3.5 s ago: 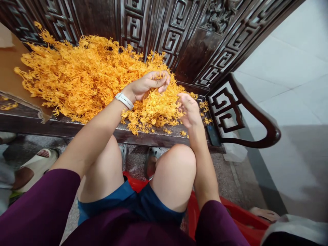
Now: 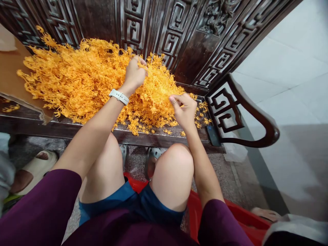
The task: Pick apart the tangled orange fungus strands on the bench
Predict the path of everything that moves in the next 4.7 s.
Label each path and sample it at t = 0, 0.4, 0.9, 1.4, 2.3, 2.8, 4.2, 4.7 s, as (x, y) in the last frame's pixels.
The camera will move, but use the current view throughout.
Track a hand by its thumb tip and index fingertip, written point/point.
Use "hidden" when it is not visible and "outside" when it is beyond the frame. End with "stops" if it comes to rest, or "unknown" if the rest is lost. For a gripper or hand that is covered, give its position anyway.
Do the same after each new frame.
branched orange fungus strand: hidden hidden hidden hidden (200, 88) (188, 88) (184, 86) (182, 79)
left hand: (167, 71)/(162, 72) (165, 88)/(166, 82) (165, 99)/(174, 82) (161, 80)/(164, 77) (154, 103)/(154, 99) (174, 98)/(172, 106) (165, 90)/(170, 68) (171, 74)/(171, 70)
right hand: (169, 97)/(167, 99) (171, 97)/(168, 96) (183, 90)/(186, 95) (173, 92)/(173, 106) (208, 90)/(186, 96) (194, 89)/(172, 96) (186, 90)/(178, 90) (185, 92)/(183, 93)

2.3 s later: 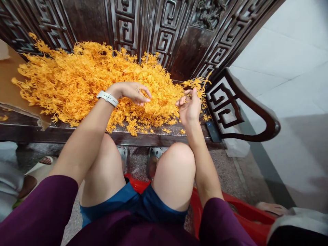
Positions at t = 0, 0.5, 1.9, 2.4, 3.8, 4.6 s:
branched orange fungus strand: (196, 85) (183, 86) (180, 84) (177, 77) (157, 69) (139, 52)
left hand: (150, 102)/(151, 99) (169, 97)/(168, 105) (160, 89)/(164, 66) (165, 73)/(165, 68) (168, 67)/(172, 61) (150, 55)/(146, 49)
right hand: (203, 87)/(182, 94) (189, 86)/(167, 95) (180, 88)/(173, 88) (181, 90)/(179, 91) (179, 91)/(171, 101) (168, 97)/(161, 100)

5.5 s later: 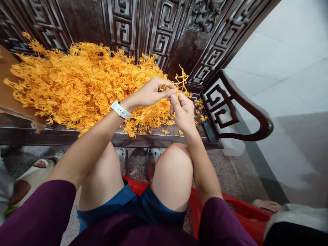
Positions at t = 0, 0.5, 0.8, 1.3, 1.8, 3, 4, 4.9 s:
branched orange fungus strand: (177, 83) (170, 81) (171, 78) hidden hidden hidden hidden hidden
branched orange fungus strand: hidden hidden hidden hidden hidden (171, 104) (131, 70) (150, 83)
left hand: (180, 93)/(175, 97) (180, 95)/(166, 95) (179, 85)/(165, 91) (144, 51)/(136, 66) (158, 59)/(153, 72) (173, 108)/(172, 98) (137, 75)/(133, 78) (152, 83)/(151, 85)
right hand: (172, 93)/(169, 102) (168, 96)/(172, 110) (170, 96)/(173, 111) (172, 101)/(169, 115) (208, 93)/(191, 88) (180, 85)/(179, 93) (213, 87)/(207, 93) (175, 92)/(174, 87)

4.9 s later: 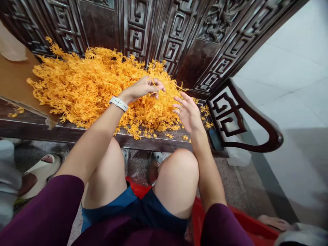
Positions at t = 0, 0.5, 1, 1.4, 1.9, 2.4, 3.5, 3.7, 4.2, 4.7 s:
branched orange fungus strand: (160, 89) (169, 99) (151, 74) (149, 79) (154, 86) (168, 90) (151, 68) (150, 74) (180, 62) (210, 67)
left hand: (162, 89)/(161, 91) (176, 98)/(158, 97) (158, 75)/(144, 81) (155, 73)/(152, 85) (163, 82)/(157, 90) (171, 91)/(166, 93) (157, 67)/(152, 69) (157, 69)/(152, 71) (184, 69)/(178, 72) (179, 84)/(179, 66)
right hand: (185, 99)/(183, 94) (176, 103)/(172, 109) (165, 129)/(166, 137) (167, 117)/(164, 123) (205, 98)/(190, 101) (174, 97)/(171, 97) (190, 115)/(175, 118) (197, 98)/(178, 101) (162, 105)/(163, 96) (179, 70)/(178, 82)

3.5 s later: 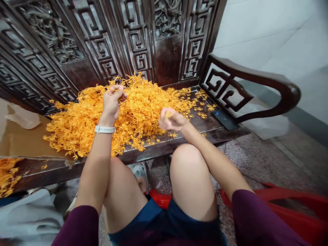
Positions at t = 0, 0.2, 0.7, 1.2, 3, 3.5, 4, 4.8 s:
branched orange fungus strand: (121, 89) (123, 94) (134, 76) (161, 67) (114, 77) (98, 77) (109, 75) hidden
left hand: (125, 86)/(122, 89) (126, 88)/(124, 90) (139, 80)/(139, 83) (144, 92)/(138, 78) (113, 81)/(112, 81) (90, 78)/(98, 80) (97, 77)/(107, 78) (140, 90)/(137, 88)
right hand: (166, 112)/(158, 120) (171, 94)/(157, 104) (142, 114)/(142, 105) (138, 82)/(145, 90) (152, 96)/(154, 98) (157, 106)/(155, 90) unknown

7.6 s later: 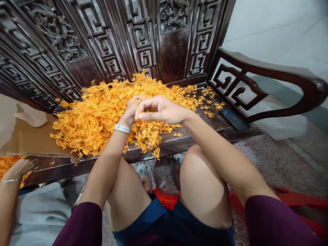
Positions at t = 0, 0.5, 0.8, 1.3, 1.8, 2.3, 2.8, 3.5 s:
long orange fungus strand: hidden (133, 188) (140, 177) (163, 75) (159, 75) (143, 79) (135, 92) (135, 97)
right hand: (139, 120)/(138, 119) (157, 196)/(157, 190) (165, 189)/(159, 179) (155, 87)/(155, 87) (155, 90)/(157, 88) (149, 92)/(155, 91) (141, 93)/(147, 96) (144, 84)/(153, 87)

